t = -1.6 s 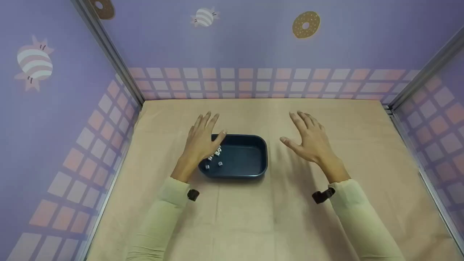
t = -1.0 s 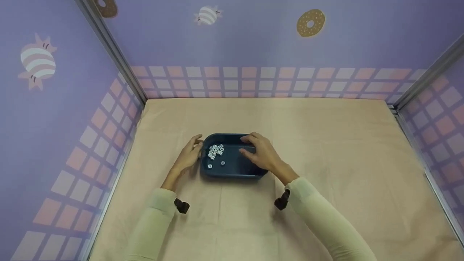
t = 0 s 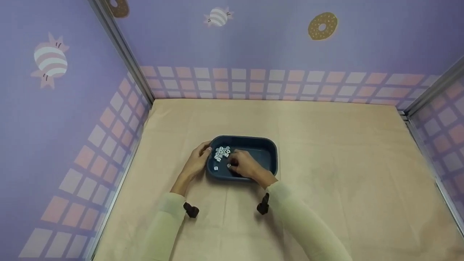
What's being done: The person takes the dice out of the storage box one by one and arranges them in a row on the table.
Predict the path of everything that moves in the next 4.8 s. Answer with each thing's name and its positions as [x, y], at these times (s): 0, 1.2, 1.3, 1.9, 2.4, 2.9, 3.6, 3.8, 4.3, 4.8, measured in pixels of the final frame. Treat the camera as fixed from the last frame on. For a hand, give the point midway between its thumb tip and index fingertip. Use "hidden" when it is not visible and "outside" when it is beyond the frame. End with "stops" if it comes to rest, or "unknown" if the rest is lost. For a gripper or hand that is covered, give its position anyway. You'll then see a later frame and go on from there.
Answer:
small white die: [229, 165] [287, 150] [289, 153] [285, 165] stops
right hand: [225, 162] [284, 148] [285, 151] [283, 163] [283, 163] [283, 163] [284, 159] [284, 152] [239, 147] [216, 160]

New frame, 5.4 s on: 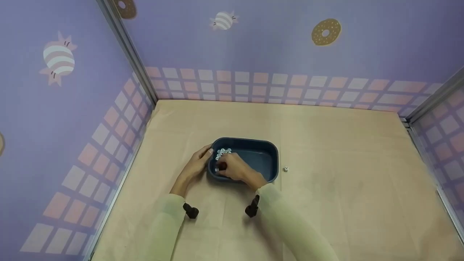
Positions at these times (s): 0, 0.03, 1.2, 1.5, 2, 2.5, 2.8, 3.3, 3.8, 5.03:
small white die: [217, 170] [217, 170] [217, 170] [217, 169] [240, 163] [285, 155] [293, 163] [291, 168] stops
right hand: [213, 167] [213, 167] [214, 167] [214, 166] [236, 160] [280, 153] [289, 160] [288, 166] [286, 167] [287, 152]

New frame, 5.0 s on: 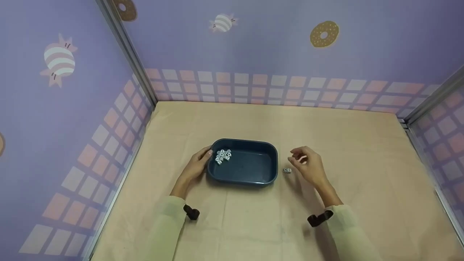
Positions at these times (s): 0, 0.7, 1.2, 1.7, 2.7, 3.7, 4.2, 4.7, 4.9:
small white die: hidden hidden hidden [227, 158] [229, 162] [247, 154] [290, 157] [296, 168] [294, 170]
right hand: [286, 153] [238, 147] [226, 150] [225, 157] [227, 160] [244, 153] [286, 155] [293, 166] [291, 167]

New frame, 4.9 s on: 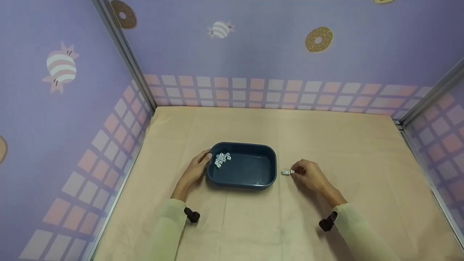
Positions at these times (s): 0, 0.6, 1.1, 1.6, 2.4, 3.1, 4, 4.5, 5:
right hand: [290, 170] [287, 171] [286, 170] [286, 170] [287, 165] [238, 153] [225, 156] stops

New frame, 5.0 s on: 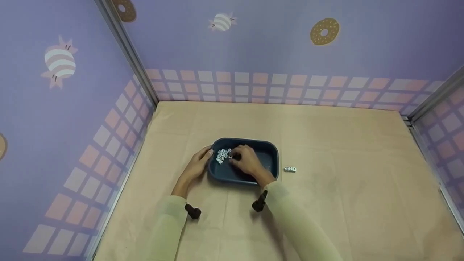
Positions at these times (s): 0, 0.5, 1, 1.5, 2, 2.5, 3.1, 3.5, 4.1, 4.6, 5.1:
small white die: [231, 157] [231, 161] [231, 161] [239, 160] [277, 156] [300, 166] [297, 170] stops
right hand: [227, 155] [229, 159] [229, 159] [236, 159] [274, 155] [297, 164] [294, 168] [293, 168] [292, 168] [292, 163] [253, 149]

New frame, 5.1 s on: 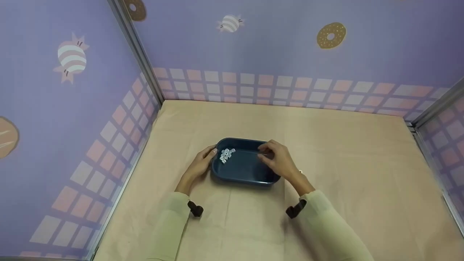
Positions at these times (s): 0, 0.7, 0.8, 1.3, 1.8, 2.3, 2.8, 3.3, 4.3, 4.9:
small white die: [233, 150] [233, 150] [233, 150] [234, 154] [238, 159] [239, 160] [245, 162] [278, 158] [304, 171] [304, 173]
right hand: [256, 150] [229, 148] [229, 148] [230, 151] [233, 157] [234, 158] [240, 160] [273, 157] [300, 170] [297, 170]

